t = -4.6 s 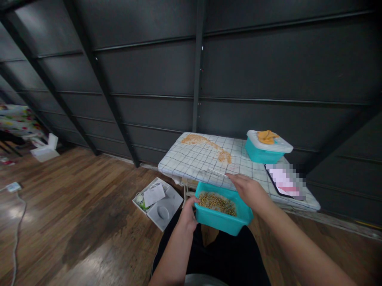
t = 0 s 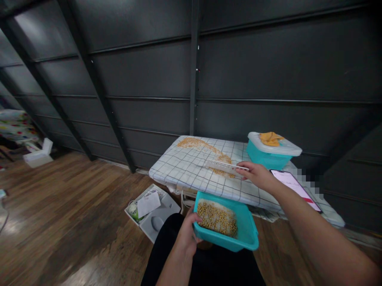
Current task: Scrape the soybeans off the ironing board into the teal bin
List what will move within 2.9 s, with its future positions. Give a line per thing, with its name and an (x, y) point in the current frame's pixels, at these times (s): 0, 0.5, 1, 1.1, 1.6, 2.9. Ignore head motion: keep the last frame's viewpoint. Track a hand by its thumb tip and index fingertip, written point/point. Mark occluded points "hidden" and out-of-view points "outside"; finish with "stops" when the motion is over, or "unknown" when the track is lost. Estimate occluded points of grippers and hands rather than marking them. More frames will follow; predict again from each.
white slotted plastic scraper: (224, 168) (226, 172) (208, 165) (207, 166) (211, 173) (249, 172)
right hand: (236, 170)/(235, 170) (238, 172)/(235, 170) (220, 160)/(217, 158) (220, 161)/(217, 159) (228, 164)/(224, 164) (259, 170)/(259, 164)

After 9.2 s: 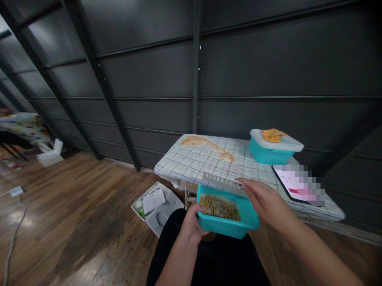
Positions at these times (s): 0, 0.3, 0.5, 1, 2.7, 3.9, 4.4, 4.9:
open teal plastic bin: (227, 212) (225, 213) (224, 212) hidden (232, 219) hidden (231, 221) (232, 226)
white slotted plastic scraper: (223, 185) (222, 200) (238, 184) (230, 143) (227, 148) (226, 152) (227, 159) (229, 163)
right hand: (245, 189)/(235, 183) (249, 207)/(238, 200) (261, 188)/(254, 179) (246, 143)/(244, 142) (238, 149)/(239, 153) (236, 153)/(235, 155) (237, 160)/(236, 162) (234, 163)/(235, 165)

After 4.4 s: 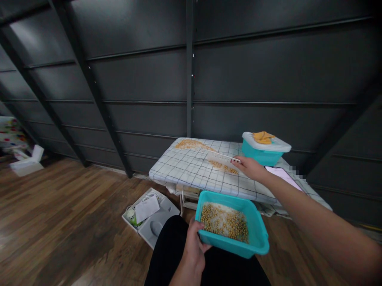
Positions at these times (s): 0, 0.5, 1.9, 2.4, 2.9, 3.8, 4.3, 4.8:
white slotted plastic scraper: (223, 161) (225, 164) (229, 162) (227, 173) (230, 178) (233, 186) (226, 159) (222, 167)
left hand: (201, 224)/(204, 218) (202, 227)/(204, 217) (204, 224)/(204, 218) (205, 219)/(207, 216) (209, 214)/(210, 210) stops
right hand: (232, 161)/(232, 164) (230, 164)/(231, 167) (241, 166)/(239, 163) (240, 173)/(236, 173) (246, 178)/(241, 178) (249, 188)/(245, 187) (240, 162)/(237, 161) (234, 167)/(231, 167)

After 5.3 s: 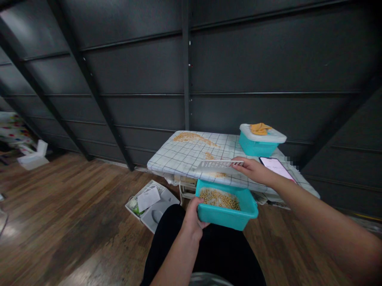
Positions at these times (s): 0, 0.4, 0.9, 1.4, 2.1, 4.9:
white slotted plastic scraper: (219, 168) (220, 173) (225, 157) (232, 167) (230, 166) (217, 157)
right hand: (232, 165)/(228, 166) (235, 172)/(231, 173) (237, 157)/(236, 158) (246, 170)/(244, 169) (244, 167)/(241, 166) (229, 155)/(228, 156)

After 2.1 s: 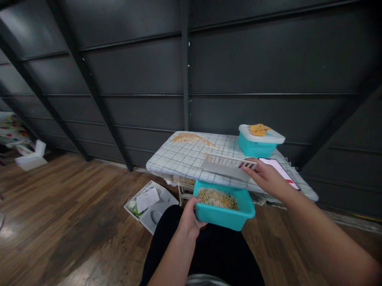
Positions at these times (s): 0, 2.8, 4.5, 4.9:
white slotted plastic scraper: (229, 167) (216, 158) (200, 158) (207, 159)
right hand: (243, 168)/(240, 167) (228, 156)/(227, 157) (211, 156)/(208, 154) (218, 156)/(214, 155)

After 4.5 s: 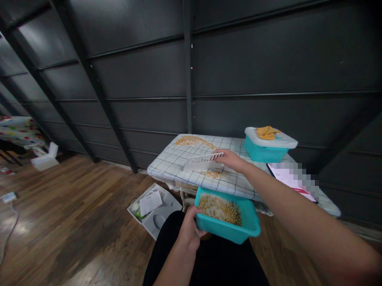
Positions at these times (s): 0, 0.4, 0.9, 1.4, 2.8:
white slotted plastic scraper: (203, 163) (210, 165) (212, 166) (215, 168) (234, 165)
right hand: (215, 161)/(211, 159) (222, 162)/(217, 160) (223, 162)/(219, 160) (228, 163)/(224, 161) (248, 167)/(248, 169)

